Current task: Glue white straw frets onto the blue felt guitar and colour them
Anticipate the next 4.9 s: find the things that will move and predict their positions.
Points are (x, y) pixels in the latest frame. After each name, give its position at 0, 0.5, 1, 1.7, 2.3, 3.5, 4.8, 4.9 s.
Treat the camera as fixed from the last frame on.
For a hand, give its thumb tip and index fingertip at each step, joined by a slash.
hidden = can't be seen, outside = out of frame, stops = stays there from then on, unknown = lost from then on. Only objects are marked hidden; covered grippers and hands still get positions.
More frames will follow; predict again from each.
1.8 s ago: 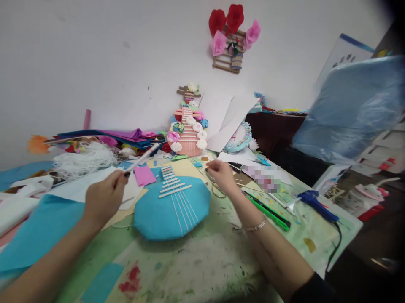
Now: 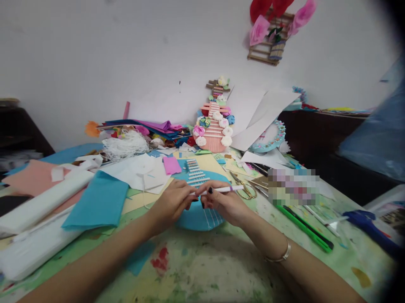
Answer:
blue felt guitar with straw frets: (201, 202) (201, 202) (204, 193) (219, 216) stops
white marker with purple band: (221, 190) (273, 164) (257, 177) (229, 200) (215, 203) (219, 198) (216, 205) (216, 204)
white marker cap: (195, 194) (157, 179) hidden hidden hidden hidden hidden hidden
left hand: (195, 195)/(193, 204) (168, 165)/(167, 180) (182, 179)/(169, 179) (205, 215)/(208, 202) (204, 216)/(208, 199) (204, 217)/(208, 200) (203, 218)/(206, 204) (203, 218)/(206, 203)
right hand: (210, 185)/(202, 190) (249, 156)/(251, 168) unknown

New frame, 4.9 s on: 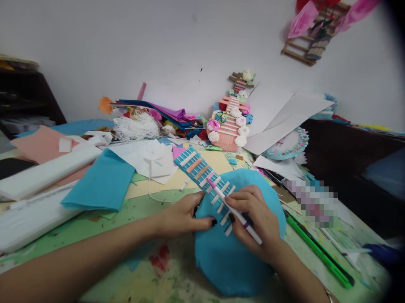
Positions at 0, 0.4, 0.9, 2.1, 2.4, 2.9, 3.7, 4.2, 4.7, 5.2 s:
white marker with purple band: (235, 211) (230, 221) hidden (296, 201) (296, 202) (291, 208) (294, 239) (293, 226) (289, 226) (294, 225)
left hand: (215, 223)/(217, 205) (215, 222)/(218, 206) (216, 217)/(217, 206) (221, 229)/(222, 215) (222, 230)/(224, 215) (223, 230)/(224, 218) (221, 230)/(220, 222) (221, 230)/(221, 222) (222, 231)/(223, 222) (221, 231)/(225, 220)

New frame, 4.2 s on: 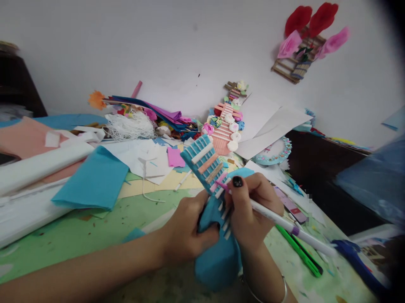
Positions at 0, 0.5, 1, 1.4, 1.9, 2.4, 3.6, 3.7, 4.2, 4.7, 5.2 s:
white marker with purple band: (275, 218) (273, 218) (276, 217) (275, 212) (267, 222) (273, 216) (278, 216) (275, 218) (276, 216) (267, 214) (271, 214)
right hand: (235, 182)/(235, 201) (229, 185)/(233, 206) (237, 184)/(237, 204) (240, 189)/(238, 193) (238, 200)/(235, 198) (244, 192)/(240, 189) (251, 189)/(246, 186) (249, 193)/(245, 189) (250, 190)/(245, 187) (242, 192)/(240, 188) (242, 192)/(241, 187)

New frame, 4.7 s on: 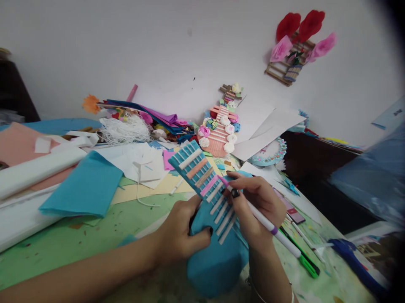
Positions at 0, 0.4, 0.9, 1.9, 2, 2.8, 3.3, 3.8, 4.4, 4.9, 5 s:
blue felt guitar with straw frets: (217, 226) (217, 226) (217, 226) (165, 279) (165, 280) (169, 274) (167, 276) stops
white marker with purple band: (259, 216) (263, 217) (259, 214) (231, 179) (226, 185) (228, 199) stops
white marker cap: hidden hidden hidden hidden (186, 218) (184, 200) stops
left hand: (210, 231)/(211, 218) (210, 229)/(213, 215) (210, 228)/(214, 213) (181, 230)/(187, 224) (182, 238)/(182, 232) (186, 222)/(176, 203) (185, 221)/(176, 204) stops
right hand: (235, 194)/(233, 190) (235, 195)/(233, 190) (234, 192)/(232, 189) (221, 184)/(221, 185) (218, 189)/(215, 189) (217, 205)/(216, 210) (219, 210)/(219, 215) (216, 206)/(216, 210) (216, 205)/(215, 211) (217, 209)/(219, 215) (218, 209)/(219, 215)

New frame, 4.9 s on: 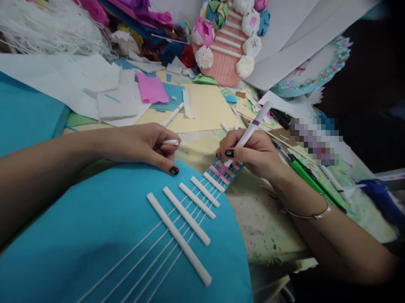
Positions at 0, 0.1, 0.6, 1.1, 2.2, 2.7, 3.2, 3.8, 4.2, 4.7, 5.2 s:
right hand: (225, 152)/(228, 160) (227, 152)/(228, 160) (227, 160)/(231, 166) (231, 158)/(233, 163) (228, 149)/(227, 153) (226, 149)/(227, 154) (226, 144)/(225, 150) (224, 146)/(225, 153) (225, 142)/(224, 149) stops

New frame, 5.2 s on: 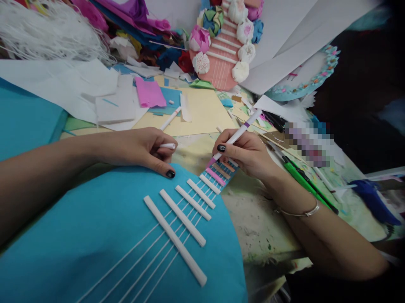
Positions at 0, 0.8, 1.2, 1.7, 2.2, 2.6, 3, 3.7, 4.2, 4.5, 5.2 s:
white marker with purple band: (235, 137) (236, 137) (235, 139) (249, 136) (240, 142) (240, 142) (244, 136) (243, 139) (242, 138) (245, 134) (249, 139)
right hand: (220, 147)/(219, 153) (218, 147)/(218, 155) (217, 150)/(218, 156) (212, 162)/(216, 163) (206, 163)/(212, 166) (206, 164)/(211, 166) (212, 162)/(217, 163) (213, 163)/(218, 165) (212, 161)/(218, 163) (214, 159)/(218, 162) (223, 168)/(228, 168)

